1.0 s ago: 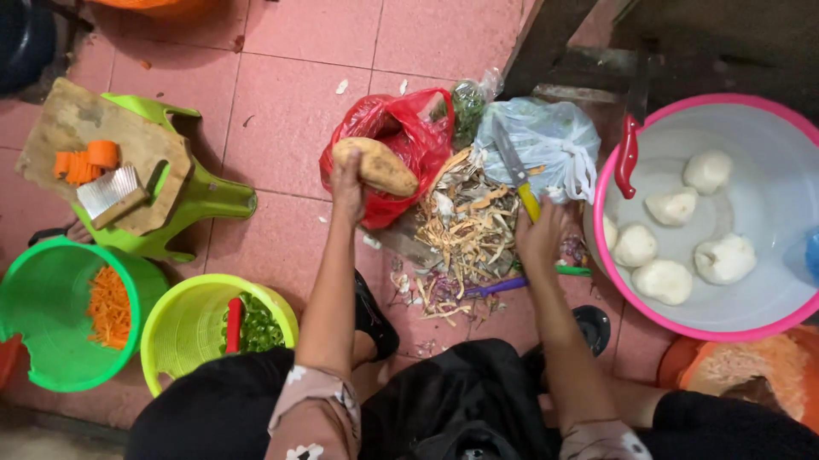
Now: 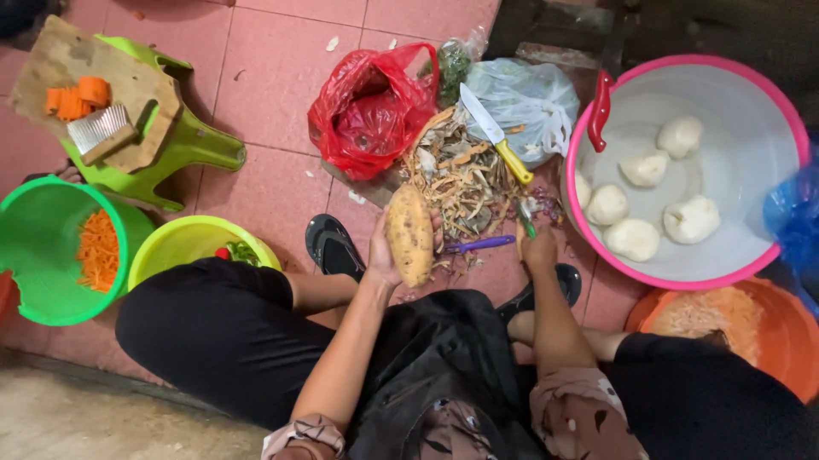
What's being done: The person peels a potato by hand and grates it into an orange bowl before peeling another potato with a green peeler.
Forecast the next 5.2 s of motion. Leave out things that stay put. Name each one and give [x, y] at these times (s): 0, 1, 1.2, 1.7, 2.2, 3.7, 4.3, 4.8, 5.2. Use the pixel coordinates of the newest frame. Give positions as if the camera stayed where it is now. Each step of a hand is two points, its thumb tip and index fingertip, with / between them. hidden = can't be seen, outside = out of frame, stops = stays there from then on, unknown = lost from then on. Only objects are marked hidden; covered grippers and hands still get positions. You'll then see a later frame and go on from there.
large unpeeled potato: [409, 234] [420, 211] [407, 213] [407, 217] [408, 218] [430, 236] [417, 213] [413, 219] [425, 226]
green peeler: [527, 220] [492, 183] [460, 207] [464, 208] [423, 243] [440, 217] [449, 212] [435, 237] [437, 220]
left hand: [385, 202]/[427, 204] [391, 191]/[425, 189] [373, 201]/[402, 193] [375, 205]/[404, 199] [381, 207]/[407, 202] [406, 214]/[429, 214] [391, 197]/[421, 191] [389, 208]/[414, 203] [399, 207]/[424, 204]
right hand: [527, 233]/[537, 227] [466, 202]/[471, 195] [437, 223]/[447, 208] [452, 228]/[469, 211] [442, 260]/[446, 245] [447, 227]/[455, 222] [465, 228]/[470, 213] [441, 246]/[448, 233] [445, 231]/[453, 221]

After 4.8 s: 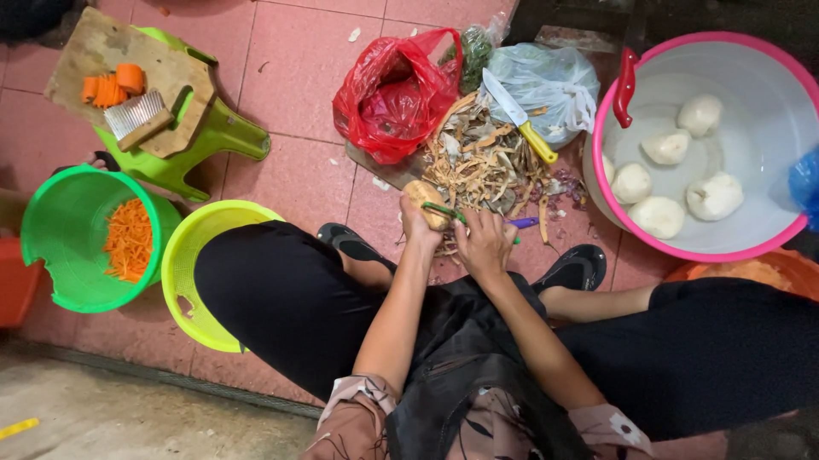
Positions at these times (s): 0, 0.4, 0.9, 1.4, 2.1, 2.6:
large unpeeled potato: [426, 204] [438, 209] [430, 207] [429, 203] [444, 212] [444, 209]
green peeler: [450, 213] [452, 197] [444, 215] [446, 196] [478, 180] [482, 192]
left hand: [402, 194]/[426, 188] [413, 191]/[437, 188] [408, 188]/[435, 187] [406, 186]/[431, 183] [426, 190]/[446, 187] [422, 186]/[446, 186]
right hand: [456, 224]/[463, 211] [460, 210]/[467, 200] [462, 221]/[466, 211] [453, 207]/[458, 195] [478, 184]/[484, 175] [483, 195]/[488, 195]

